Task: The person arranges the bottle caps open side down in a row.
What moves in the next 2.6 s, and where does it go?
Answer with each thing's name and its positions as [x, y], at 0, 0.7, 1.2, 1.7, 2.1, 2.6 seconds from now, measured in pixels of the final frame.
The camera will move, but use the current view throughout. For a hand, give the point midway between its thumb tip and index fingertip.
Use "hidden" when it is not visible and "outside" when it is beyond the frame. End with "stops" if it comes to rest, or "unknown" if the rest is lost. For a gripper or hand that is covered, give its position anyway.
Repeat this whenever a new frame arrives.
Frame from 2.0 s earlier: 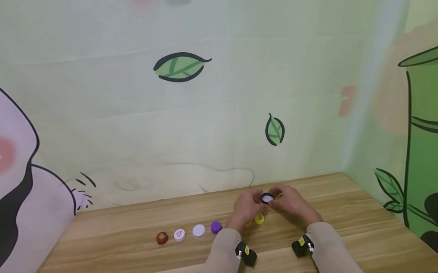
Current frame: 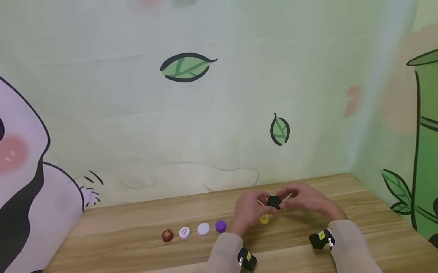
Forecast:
black bottle cap: [274, 202] [275, 207] [275, 210] stops
left hand: [266, 199] [268, 204] [268, 207] stops
right hand: [270, 196] [270, 202] [271, 205] stops

